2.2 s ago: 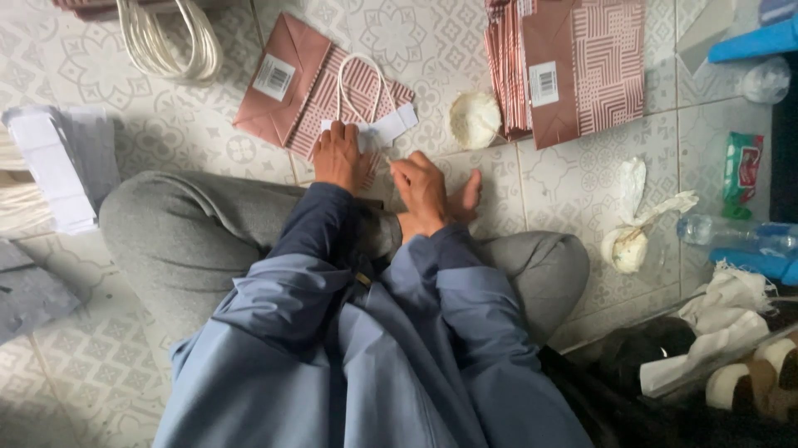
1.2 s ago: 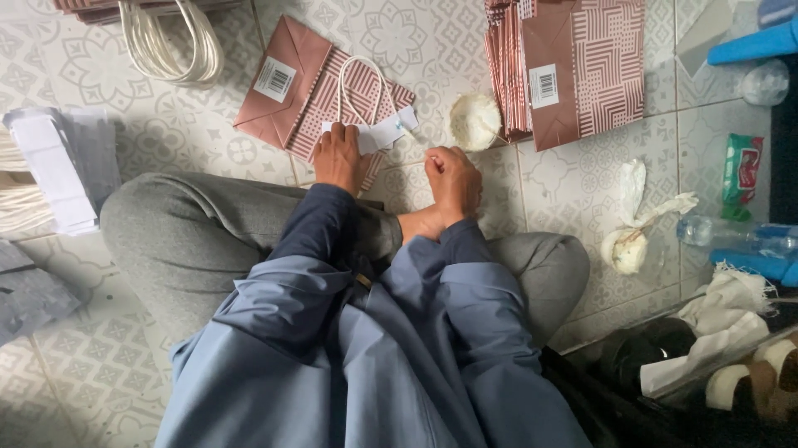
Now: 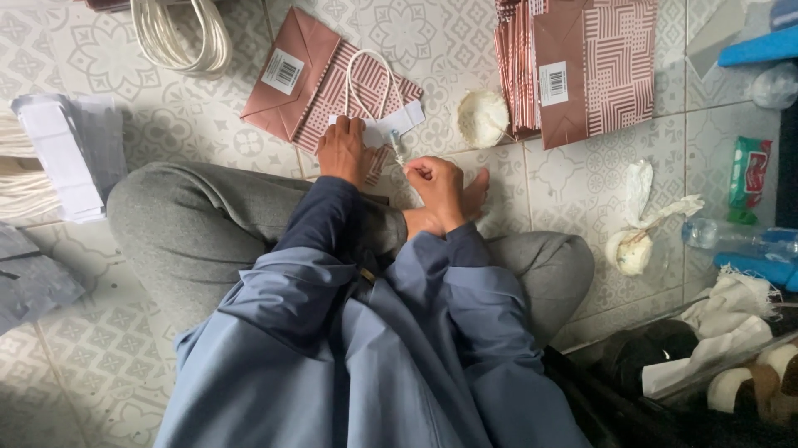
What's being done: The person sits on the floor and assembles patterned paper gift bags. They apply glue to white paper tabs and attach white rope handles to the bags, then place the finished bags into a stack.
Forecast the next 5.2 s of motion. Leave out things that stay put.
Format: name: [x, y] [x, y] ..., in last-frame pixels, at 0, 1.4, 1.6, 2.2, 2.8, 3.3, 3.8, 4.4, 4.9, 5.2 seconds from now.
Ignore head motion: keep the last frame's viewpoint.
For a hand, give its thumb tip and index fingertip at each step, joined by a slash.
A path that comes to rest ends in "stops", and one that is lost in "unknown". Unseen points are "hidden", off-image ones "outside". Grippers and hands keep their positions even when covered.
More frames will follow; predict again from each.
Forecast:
white rope handle with paper tab: [380, 105] [377, 113] [375, 114] [431, 26] stops
white rope handle with paper tab: [365, 98] [365, 98] [365, 98] [365, 98] [365, 98] [365, 98] [365, 98] [365, 98] [373, 96] [381, 119]
small blue-tipped glue brush: [398, 151] [481, 129] [506, 128] [492, 133] [486, 147] [491, 143] [498, 135] [439, 126] [475, 118] [435, 122]
left hand: [372, 153]/[359, 131] [364, 152]/[361, 131] [361, 146]/[362, 132] [431, 125]/[431, 73] [459, 146]/[466, 99] [460, 150]/[467, 100] [466, 151]/[469, 98] [336, 145]/[338, 103] [364, 121]/[363, 116] [345, 136]/[340, 120]
right hand: [408, 170]/[406, 165] [499, 152]/[497, 146] [521, 152]/[521, 147] [502, 142]/[499, 144] [499, 155]/[496, 155] [497, 152]/[499, 154] [506, 146]/[508, 145] [459, 147]/[460, 142] [483, 149]/[481, 143] [452, 147]/[452, 142]

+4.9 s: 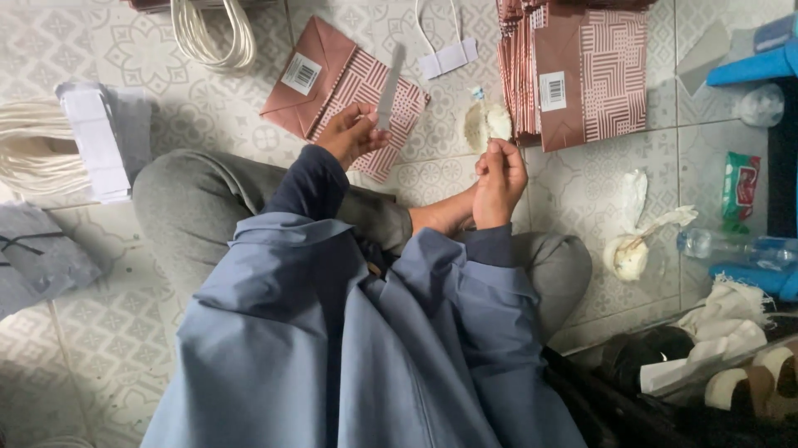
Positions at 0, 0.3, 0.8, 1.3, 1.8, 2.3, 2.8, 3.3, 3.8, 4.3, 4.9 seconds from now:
white rope handle with paper tab: [387, 97] [392, 122] [387, 122] [390, 123] [389, 123] [390, 126] [390, 126] [391, 127] [395, 130] stops
small blue-tipped glue brush: [483, 117] [445, 121] [386, 122] [394, 108] [387, 116] [386, 130] [387, 124] [382, 133] [382, 137] [375, 146] [379, 155]
left hand: [378, 119]/[376, 115] [357, 136]/[353, 122] [357, 144]/[354, 122] [359, 145]/[357, 127] [360, 146]/[356, 128] [360, 146]/[357, 128] [360, 146]/[355, 129] [359, 145]/[357, 128] [352, 140]/[352, 135] [348, 128]/[345, 142] [347, 135]/[347, 144]
right hand: [490, 146]/[488, 140] [461, 144]/[460, 140] [397, 144]/[397, 140] [405, 129]/[406, 128] [402, 136]/[405, 137] [400, 147]/[401, 147] [401, 144]/[403, 145] [394, 152]/[397, 155] [391, 159]/[393, 160] [390, 161]/[391, 162] [396, 169]/[396, 173]

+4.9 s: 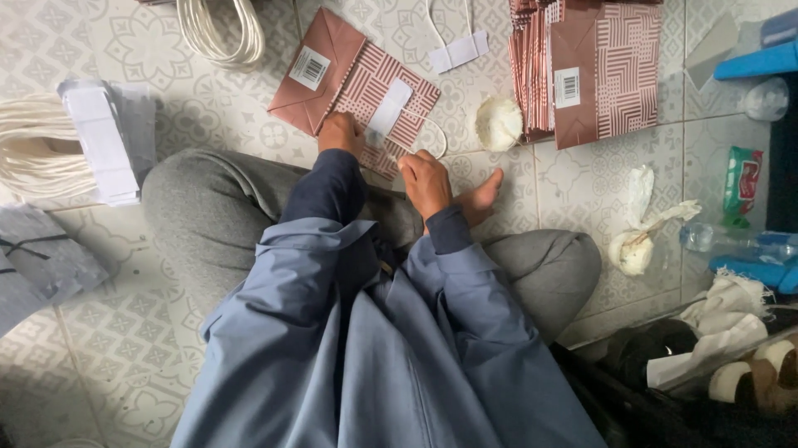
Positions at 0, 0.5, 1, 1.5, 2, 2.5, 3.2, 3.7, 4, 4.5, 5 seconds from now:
white rope handle with paper tab: [405, 119] [405, 120] [404, 119] [403, 122] [402, 119] [406, 120] [554, 120] [504, 126] [458, 146] [412, 161] [409, 144]
small blue-tipped glue brush: [387, 151] [386, 151] [383, 148] [386, 133] [512, 124] [509, 134] stops
left hand: [351, 129]/[352, 139] [352, 128]/[352, 136] [352, 127]/[353, 134] [351, 125]/[350, 134] [352, 121]/[351, 132] [352, 118]/[355, 105] [394, 159]/[395, 106] [372, 163]/[385, 120] [370, 142]/[379, 117] [358, 139]/[382, 127] [358, 130]/[389, 118]
right hand: [404, 165]/[403, 169] [402, 166]/[401, 169] [398, 165]/[400, 167] [399, 148]/[403, 155] [526, 144]/[522, 140] [409, 148]/[411, 135] [555, 135]/[560, 122] [514, 141]/[516, 131] [486, 157]/[482, 149] [441, 162]/[431, 156] [437, 141]/[431, 131]

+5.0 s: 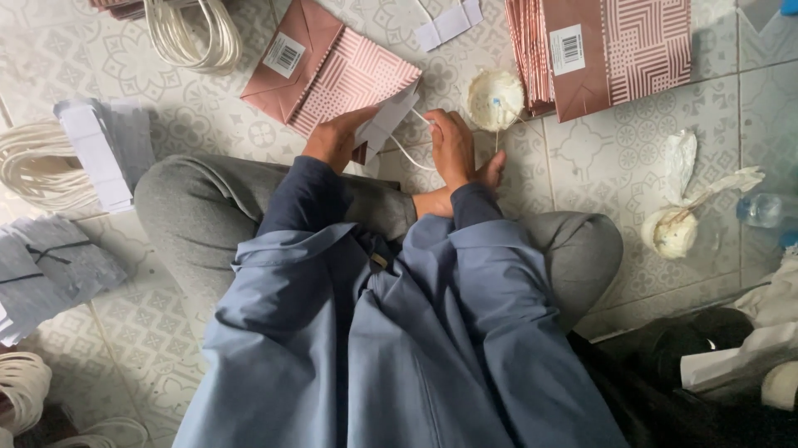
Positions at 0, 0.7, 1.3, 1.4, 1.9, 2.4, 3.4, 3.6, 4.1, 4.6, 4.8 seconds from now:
left hand: [346, 123]/[376, 107] [365, 149]/[389, 115] [369, 151]/[389, 116] [370, 149]/[389, 116] [371, 153]/[390, 119] [370, 154]/[389, 119] [376, 151]/[394, 114] [370, 152]/[389, 113] [366, 148]/[382, 111] [374, 157]/[383, 113] [374, 156]/[378, 111]

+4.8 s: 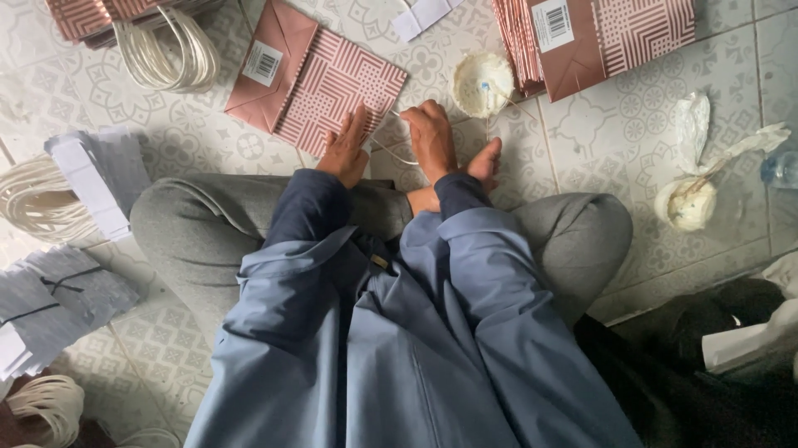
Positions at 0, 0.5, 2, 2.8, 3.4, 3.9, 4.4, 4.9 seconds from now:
rose-gold patterned paper gift bag: [315, 82] [317, 83] [316, 83] [311, 78] [303, 73] [307, 81] [309, 50] [349, 68]
white rope handle with paper tab: [423, 12] [423, 12] [423, 12] [423, 12] [423, 12] [423, 12] [423, 12] outside
white rope handle with paper tab: [390, 132] [391, 132] [390, 132] [389, 111] [375, 130] stops
left hand: [363, 155]/[363, 109] [360, 148]/[361, 109] [361, 149]/[363, 111] [387, 105]/[397, 71] [388, 102]/[395, 65] [397, 107]/[390, 67] [321, 95]/[299, 68] [384, 135]/[383, 129]
right hand: [409, 119]/[402, 118] [410, 119]/[402, 118] [410, 118]/[402, 116] [413, 112]/[398, 103] [400, 73]/[394, 57] [401, 70]/[406, 66] [355, 133]/[346, 122] outside

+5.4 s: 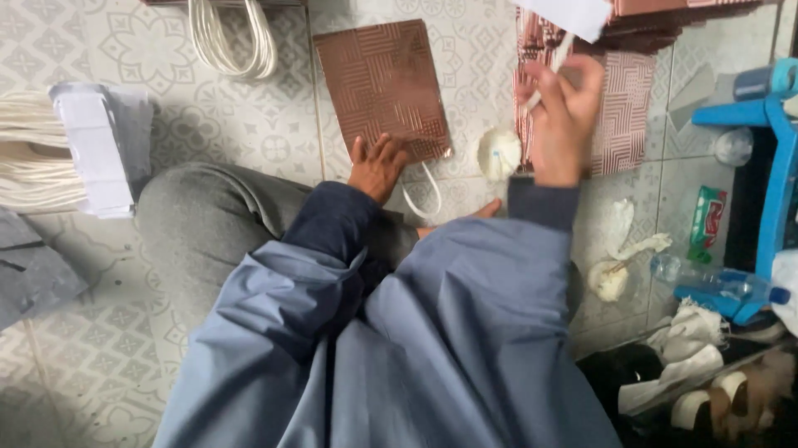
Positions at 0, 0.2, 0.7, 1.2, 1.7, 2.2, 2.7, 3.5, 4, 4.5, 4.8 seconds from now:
white rope handle with paper tab: [554, 45] [598, 189] [418, 179] [407, 170] stops
left hand: [392, 164]/[402, 152] [383, 151]/[390, 135] [381, 139]/[391, 134] [382, 147]/[391, 138] [384, 150]/[392, 142] [384, 151]/[392, 142] [384, 153]/[390, 144] [382, 156]/[388, 148] [383, 159]/[386, 150] [382, 162]/[387, 149] [404, 172]/[391, 146]
right hand: [542, 73]/[562, 65] [573, 187]/[581, 180] [440, 193]/[439, 182] [432, 172]/[434, 169] stops

